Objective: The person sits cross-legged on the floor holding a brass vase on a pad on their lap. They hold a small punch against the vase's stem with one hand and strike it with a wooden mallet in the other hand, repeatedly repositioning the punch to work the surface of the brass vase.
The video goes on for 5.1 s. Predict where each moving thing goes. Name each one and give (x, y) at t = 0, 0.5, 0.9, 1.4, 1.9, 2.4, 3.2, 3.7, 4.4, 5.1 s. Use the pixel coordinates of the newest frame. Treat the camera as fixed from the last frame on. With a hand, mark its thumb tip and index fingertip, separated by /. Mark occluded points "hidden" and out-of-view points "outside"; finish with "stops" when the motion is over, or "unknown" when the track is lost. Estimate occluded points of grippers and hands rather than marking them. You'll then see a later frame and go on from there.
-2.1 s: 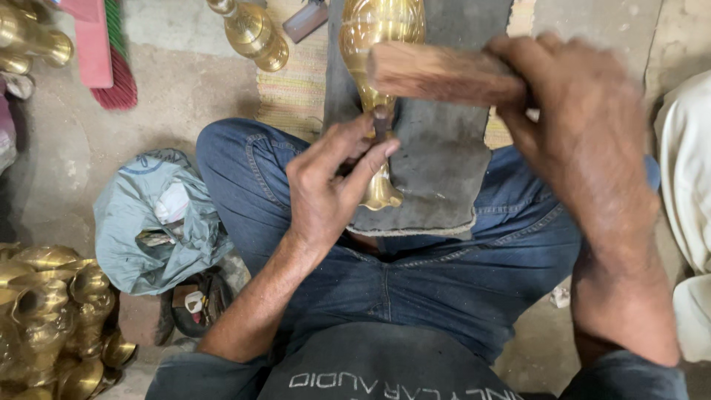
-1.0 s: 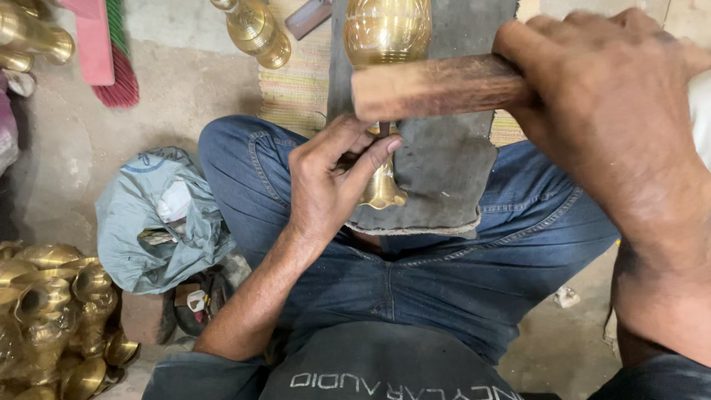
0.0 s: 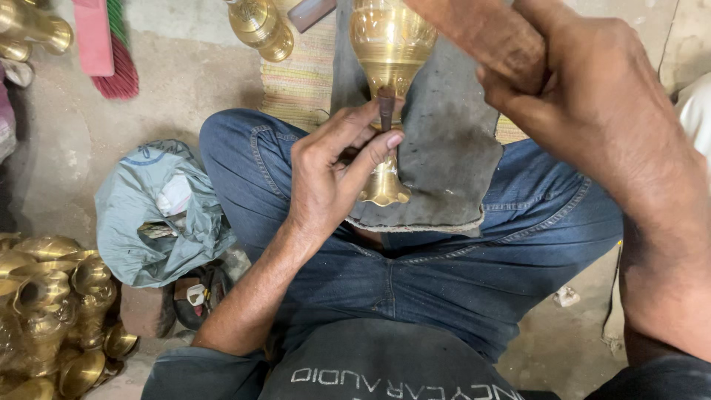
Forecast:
wooden mallet: (494, 36) (470, 76) (483, 41) (470, 77) (467, 63) (496, 26) (468, 70) (463, 55) (467, 39) (468, 77)
right hand: (495, 89)/(516, 51) (495, 90)/(513, 47) (486, 90)/(500, 36) (496, 95)/(512, 56) (488, 83)/(507, 46) (489, 77)/(509, 45) (493, 88)/(504, 46) (485, 82)/(504, 42) (489, 87)/(510, 53) (504, 86)/(520, 54)

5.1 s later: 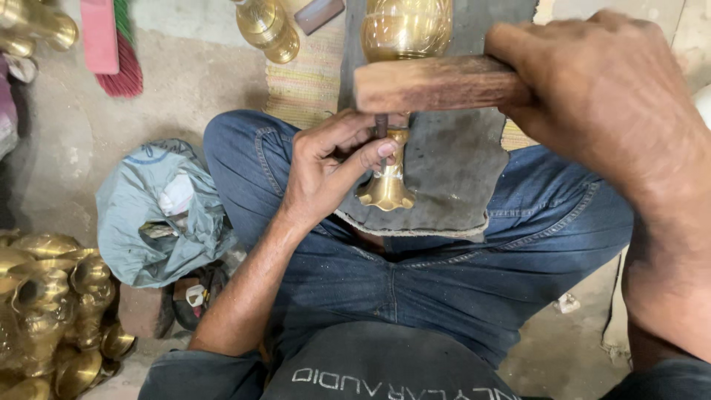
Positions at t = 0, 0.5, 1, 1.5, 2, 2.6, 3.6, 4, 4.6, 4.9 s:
wooden mallet: (472, 82) (467, 74) (436, 162) (389, 214) (473, 95) (486, 69) (476, 76) (475, 81) (495, 49) (508, 42)
small dark metal punch: (381, 128) (379, 129) (322, 113) (355, 120) (374, 128) (384, 116) (384, 122) (386, 121) (387, 114) (389, 112)
brass vase with fluted rim: (405, 51) (405, 51) (405, 51) (396, 70) (394, 54) stops
left hand: (393, 149)/(397, 121) (388, 149)/(396, 119) (336, 125)/(333, 122) (374, 130)/(362, 107) (386, 143)/(375, 112) (389, 140)/(375, 101) (389, 139)/(378, 106) (392, 140)/(379, 111) (394, 142)/(384, 104) (394, 140)/(386, 99)
right hand: (507, 91)/(524, 61) (494, 101)/(512, 64) (447, 164)/(468, 144) (416, 228)/(411, 187) (484, 133)/(505, 81) (515, 92)/(532, 57) (519, 98)/(540, 74) (512, 96)/(529, 72) (503, 92)/(525, 47) (509, 88)/(528, 59)

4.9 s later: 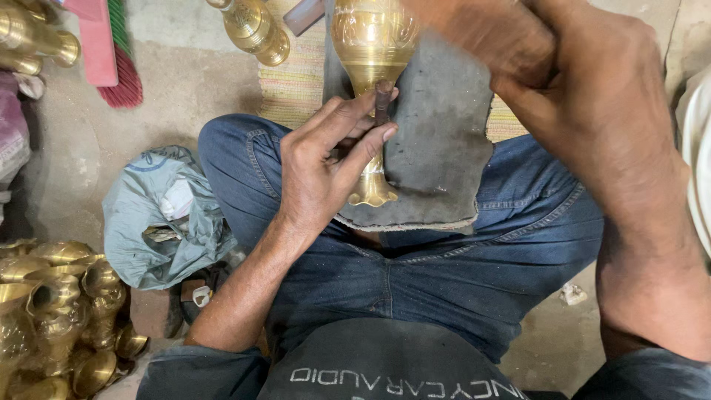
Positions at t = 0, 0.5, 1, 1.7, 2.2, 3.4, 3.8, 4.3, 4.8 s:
wooden mallet: (498, 31) (471, 73) (466, 73) (469, 70) (478, 52) (486, 42) (484, 40) (469, 72) (473, 72)
small dark metal punch: (382, 109) (383, 115) (383, 115) (383, 114) (384, 107) (386, 109) (385, 109) (382, 114) (367, 117)
right hand: (502, 77)/(519, 47) (502, 91)/(520, 55) (490, 81)/(508, 46) (505, 78)/(519, 55) (495, 72)/(522, 40) (498, 79)/(519, 47) (516, 72)/(534, 31) (493, 85)/(520, 58) (497, 87)/(518, 56)

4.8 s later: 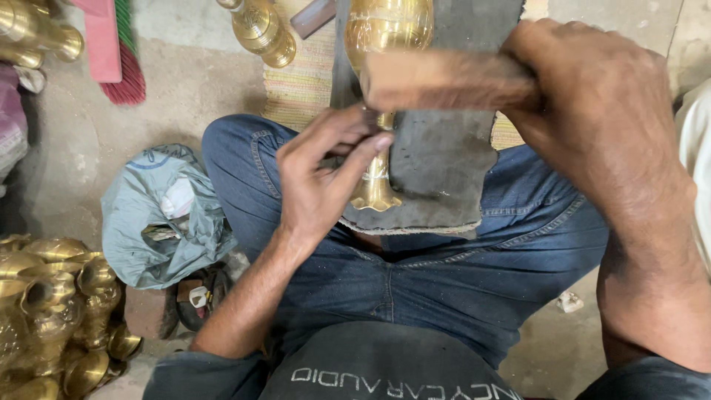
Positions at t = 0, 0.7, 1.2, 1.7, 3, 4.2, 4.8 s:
wooden mallet: (478, 80) (557, 29) (506, 38) (455, 79) (485, 66) (583, 42) (620, 51)
small dark metal punch: (371, 121) (381, 126) (382, 121) (384, 124) (387, 116) stops
left hand: (385, 140)/(374, 110) (392, 147)/(374, 110) (393, 148)/(379, 106) (393, 145)/(377, 114) (394, 145)/(381, 104) (394, 143)/(389, 101) (395, 147)/(390, 104)
right hand: (501, 96)/(523, 66) (490, 74)/(526, 69) (486, 85)/(508, 11) (496, 98)/(515, 73) (512, 93)/(529, 55) (518, 66)/(534, 58) (552, 70)/(560, 84)

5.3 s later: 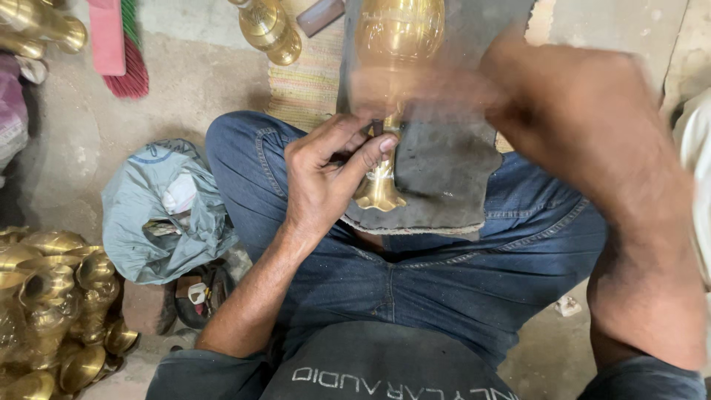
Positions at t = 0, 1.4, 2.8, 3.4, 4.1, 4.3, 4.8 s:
wooden mallet: (450, 89) (391, 189) (479, 85) (513, 39) (517, 49) (515, 49) (471, 83)
small dark metal punch: (378, 127) (327, 106) (382, 122) (383, 113) (390, 113) stops
left hand: (391, 143)/(376, 112) (347, 124)/(332, 92) (391, 141)/(375, 107) (391, 141)/(379, 102) (397, 141)/(386, 101) stops
right hand: (497, 96)/(517, 67) (400, 216)/(404, 166) (507, 97)/(525, 62) (485, 78)/(517, 43) (483, 95)/(509, 53) (490, 97)/(533, 86) (500, 112)/(515, 83)

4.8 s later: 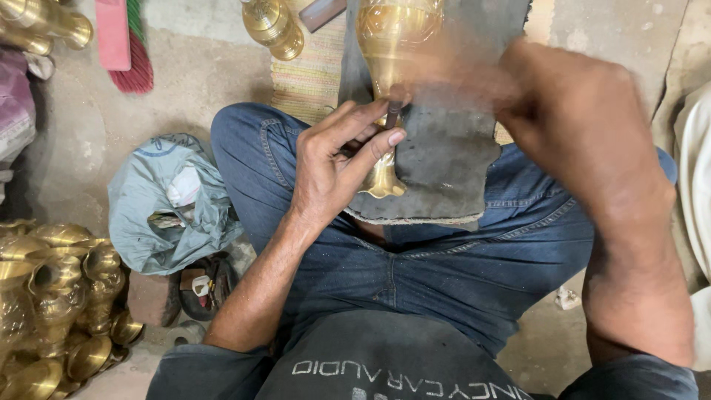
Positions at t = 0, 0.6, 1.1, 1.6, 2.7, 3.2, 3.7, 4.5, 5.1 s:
wooden mallet: (472, 78) (520, 53) (389, 205) (475, 146) (482, 98) (480, 92) (523, 73) (482, 102) (488, 61)
small dark metal punch: (393, 112) (395, 111) (318, 90) (393, 114) (393, 113) (393, 113) (394, 111) (397, 115) (395, 106)
left hand: (399, 139)/(389, 99) (400, 141)/(391, 100) (337, 105)/(328, 72) (395, 136)/(388, 102) (395, 141)/(389, 104) (394, 140)/(390, 103) (395, 141)/(391, 101) (395, 142)/(393, 107) (399, 139)/(400, 96)
right hand: (502, 107)/(516, 78) (489, 93)/(521, 74) (406, 221)/(422, 193) (455, 181)/(475, 159) (504, 120)/(523, 97) (495, 115)/(520, 95) (503, 118)/(520, 91) (502, 126)/(523, 95) (504, 80)/(536, 81)

